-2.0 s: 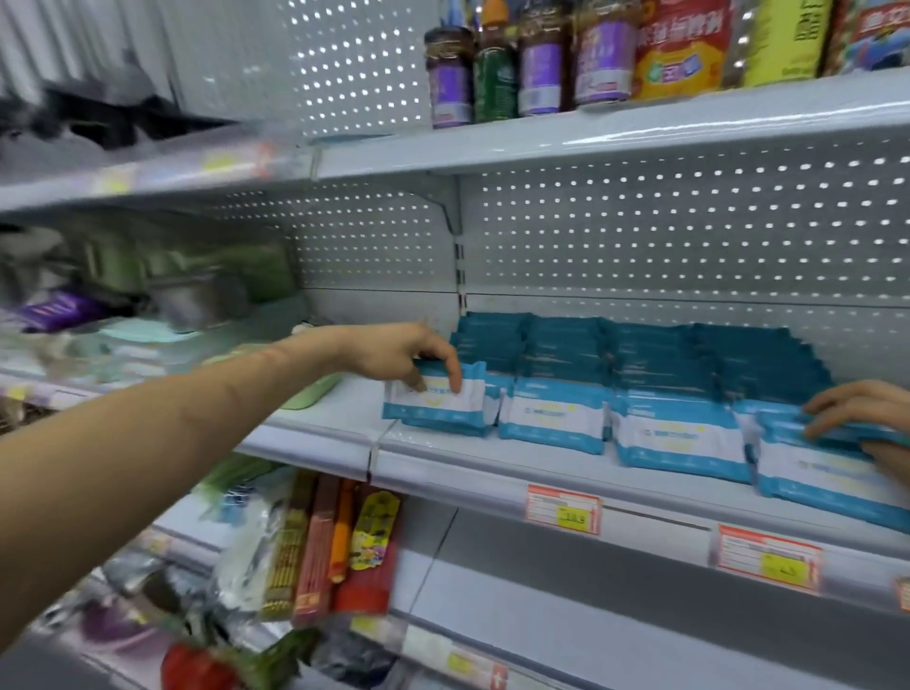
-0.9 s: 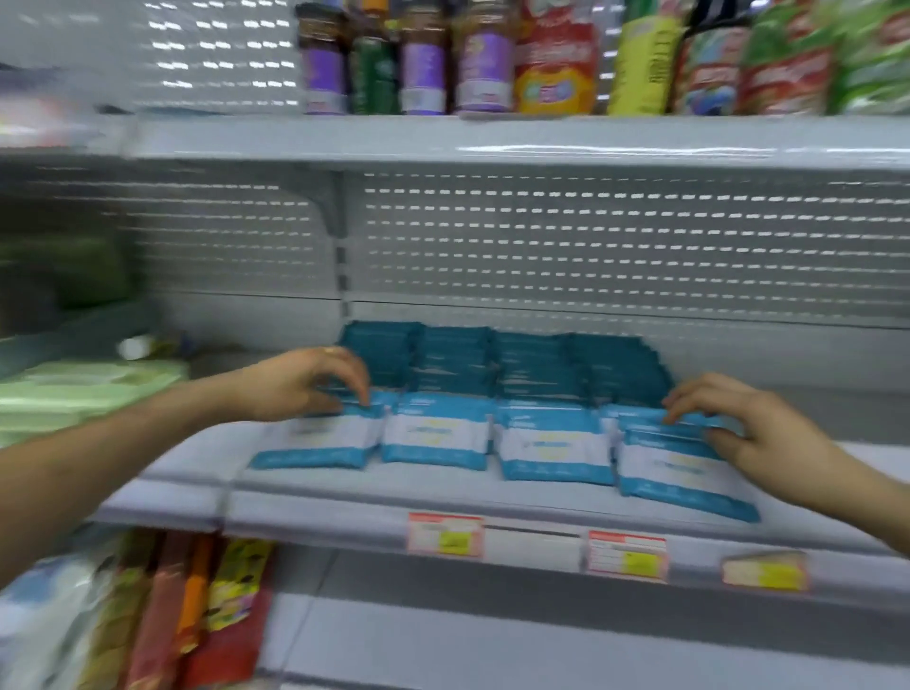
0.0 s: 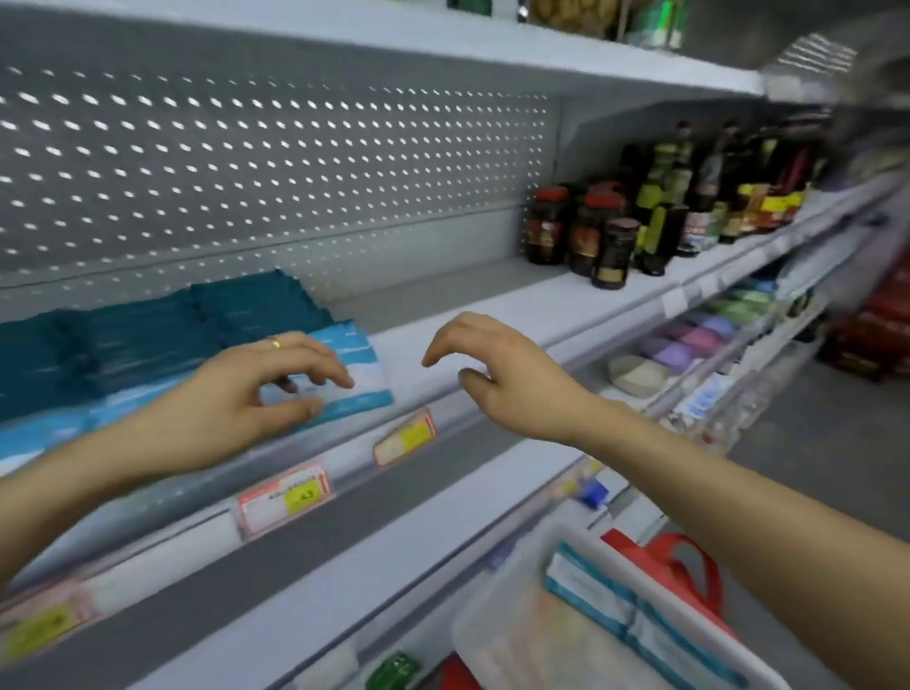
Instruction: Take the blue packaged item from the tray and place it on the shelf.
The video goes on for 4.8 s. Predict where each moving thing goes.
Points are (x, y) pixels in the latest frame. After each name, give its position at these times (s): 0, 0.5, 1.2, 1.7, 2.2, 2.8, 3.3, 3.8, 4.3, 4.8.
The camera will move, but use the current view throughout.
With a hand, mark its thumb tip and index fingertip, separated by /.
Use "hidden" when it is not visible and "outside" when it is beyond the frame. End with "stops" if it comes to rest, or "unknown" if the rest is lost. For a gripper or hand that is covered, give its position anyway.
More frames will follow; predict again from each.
blue wet wipes pack: (591, 590) (591, 590) (613, 615) (600, 622) (602, 458) (73, 364) outside outside outside outside
blue wet wipes pack: (682, 654) (682, 654) (657, 637) (653, 642) (691, 513) (345, 379) (146, 448) (151, 456) (149, 454) (131, 439)
left hand: (338, 412)/(363, 398) (568, 575)/(598, 570) (580, 615)/(600, 620) (571, 611)/(597, 624) (566, 445)/(598, 458) (14, 363)/(70, 375) outside outside outside outside
right hand: (490, 382)/(445, 368) (681, 622)/(647, 580) outside/(691, 689) outside/(664, 662) (721, 496)/(658, 485) (402, 340)/(341, 368) (223, 400)/(145, 446) (226, 415)/(175, 461) (186, 412)/(134, 442) outside

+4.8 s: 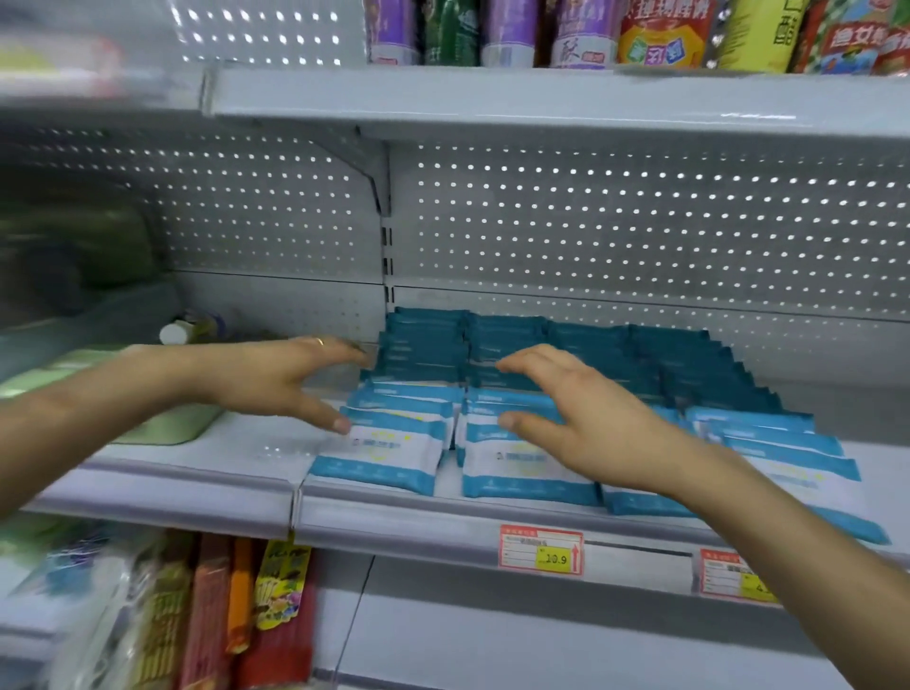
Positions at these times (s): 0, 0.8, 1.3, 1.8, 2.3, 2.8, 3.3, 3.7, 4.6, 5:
blue wet wipes pack: (381, 450) (401, 423) (410, 386) (411, 373) (401, 373) (404, 374) (419, 368) stops
blue wet wipes pack: (523, 460) (523, 460) (523, 460) (523, 460) (523, 460) (523, 460) (523, 460) (525, 461) (518, 393) (518, 385)
left hand: (344, 432)/(375, 363) (395, 444)/(411, 348) (413, 403)/(414, 315) (419, 390)/(413, 307) (389, 389)/(408, 306) (410, 389)/(412, 308) (400, 387)/(401, 300) (507, 484)/(509, 368) (504, 410)/(510, 335) (508, 409)/(509, 329)
right hand: (491, 418)/(490, 360) (407, 437)/(434, 343) (417, 395)/(427, 317) (419, 377)/(415, 306) (430, 390)/(419, 314) (422, 394)/(419, 314) (460, 372)/(471, 291) (529, 487)/(510, 366) (529, 411)/(511, 326) (525, 406)/(518, 324)

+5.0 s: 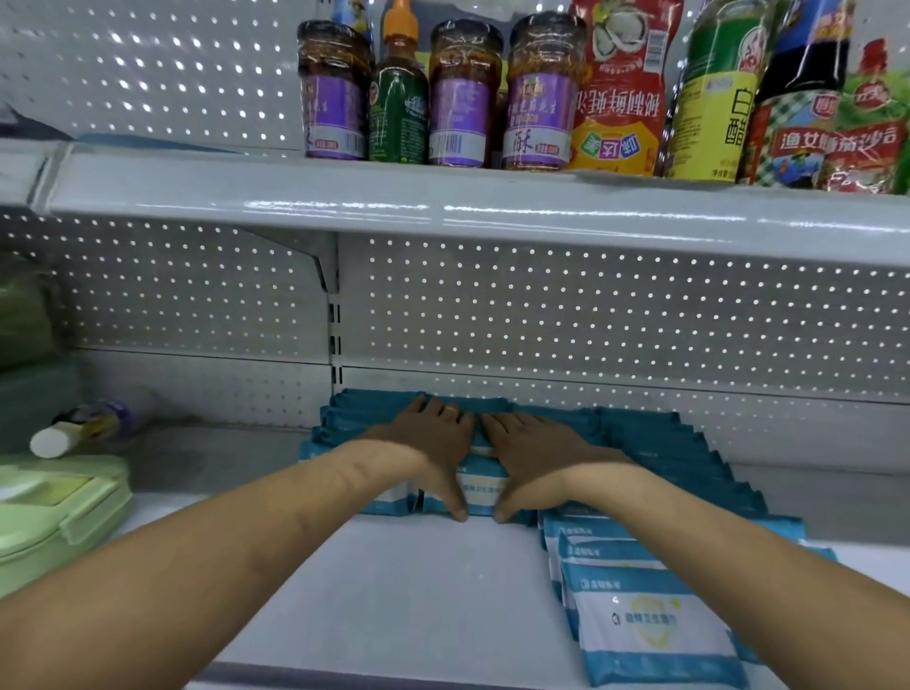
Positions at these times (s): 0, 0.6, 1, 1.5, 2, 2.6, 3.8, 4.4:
left hand: (469, 519)/(470, 417) (469, 509)/(473, 412) (469, 508)/(470, 401) (474, 506)/(470, 423) (461, 510)/(470, 402) (528, 559)/(499, 440) (484, 521)/(478, 430) (486, 496)/(487, 415)
right hand: (488, 516)/(479, 413) (483, 511)/(475, 415) (489, 511)/(471, 398) (486, 509)/(474, 415) (496, 505)/(478, 403) (643, 589)/(608, 457) (504, 522)/(514, 415) (515, 500)/(512, 413)

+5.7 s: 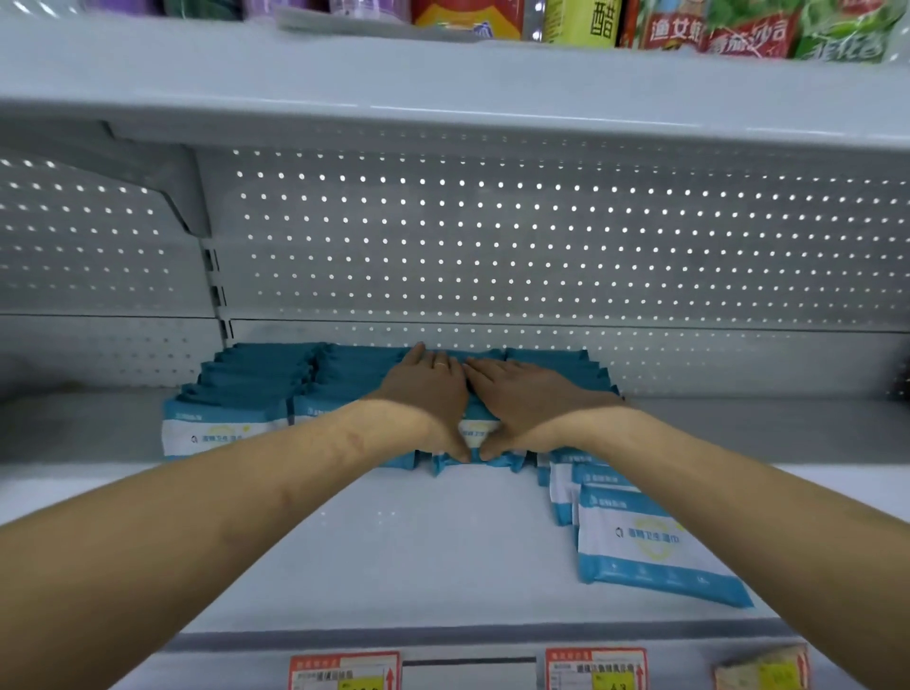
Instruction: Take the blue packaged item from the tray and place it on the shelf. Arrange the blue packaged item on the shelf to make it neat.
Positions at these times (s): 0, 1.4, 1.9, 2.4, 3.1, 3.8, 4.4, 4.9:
blue wet wipes pack: (655, 543) (664, 540) (627, 476) (597, 438) (585, 438) stops
blue wet wipes pack: (479, 435) (477, 408) (477, 408) (477, 408) (477, 408) (477, 408) (477, 408) hidden
left hand: (473, 457)/(459, 362) (643, 564)/(613, 419) (612, 503)/(593, 389) (587, 458)/(574, 365) (553, 461)/(560, 355) (363, 457)/(346, 334) (363, 471)/(365, 373) (676, 608)/(692, 498)
right hand: (473, 449)/(460, 356) (703, 575)/(649, 418) (652, 512)/(621, 390) (616, 454)/(604, 354) (629, 464)/(619, 358) (618, 466)/(610, 339) (556, 484)/(558, 374) outside/(894, 574)

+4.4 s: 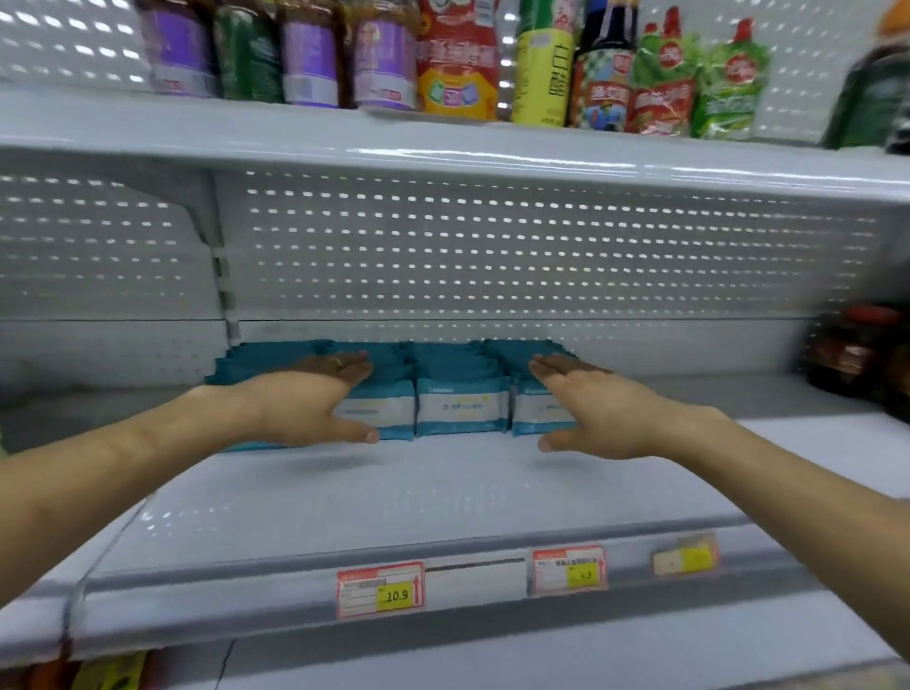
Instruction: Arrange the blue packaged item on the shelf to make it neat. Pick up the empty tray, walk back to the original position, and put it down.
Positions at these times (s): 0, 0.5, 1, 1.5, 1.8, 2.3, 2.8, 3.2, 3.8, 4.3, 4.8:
left hand: (382, 432)/(373, 358) (623, 502)/(633, 434) outside outside outside outside outside outside unknown
right hand: (534, 435)/(531, 352) (729, 545)/(762, 468) outside outside outside outside unknown

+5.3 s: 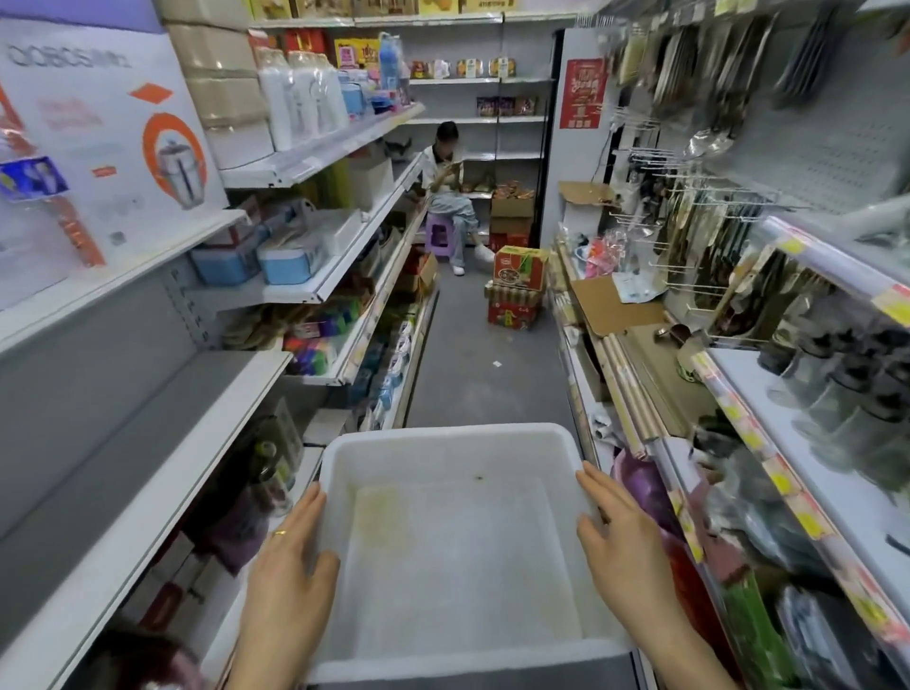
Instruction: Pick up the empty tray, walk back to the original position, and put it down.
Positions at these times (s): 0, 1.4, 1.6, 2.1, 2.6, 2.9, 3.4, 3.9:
white plastic tray: (462, 552) (505, 247) (508, 235) (514, 216) (515, 225) (506, 249) (496, 309) (497, 326)
left hand: (326, 553)/(328, 483) (464, 243)/(463, 229) (472, 231)/(474, 221) (481, 216)/(482, 206) (487, 226)/(488, 220) (482, 250)/(484, 247) (478, 309)/(481, 307) (479, 324)/(480, 324)
right hand: (587, 511)/(578, 464) (550, 244)/(549, 236) (549, 234)/(548, 226) (548, 219)/(546, 211) (544, 228)/(539, 223) (533, 252)/(529, 249) (517, 312)/(515, 312) (519, 330)/(515, 328)

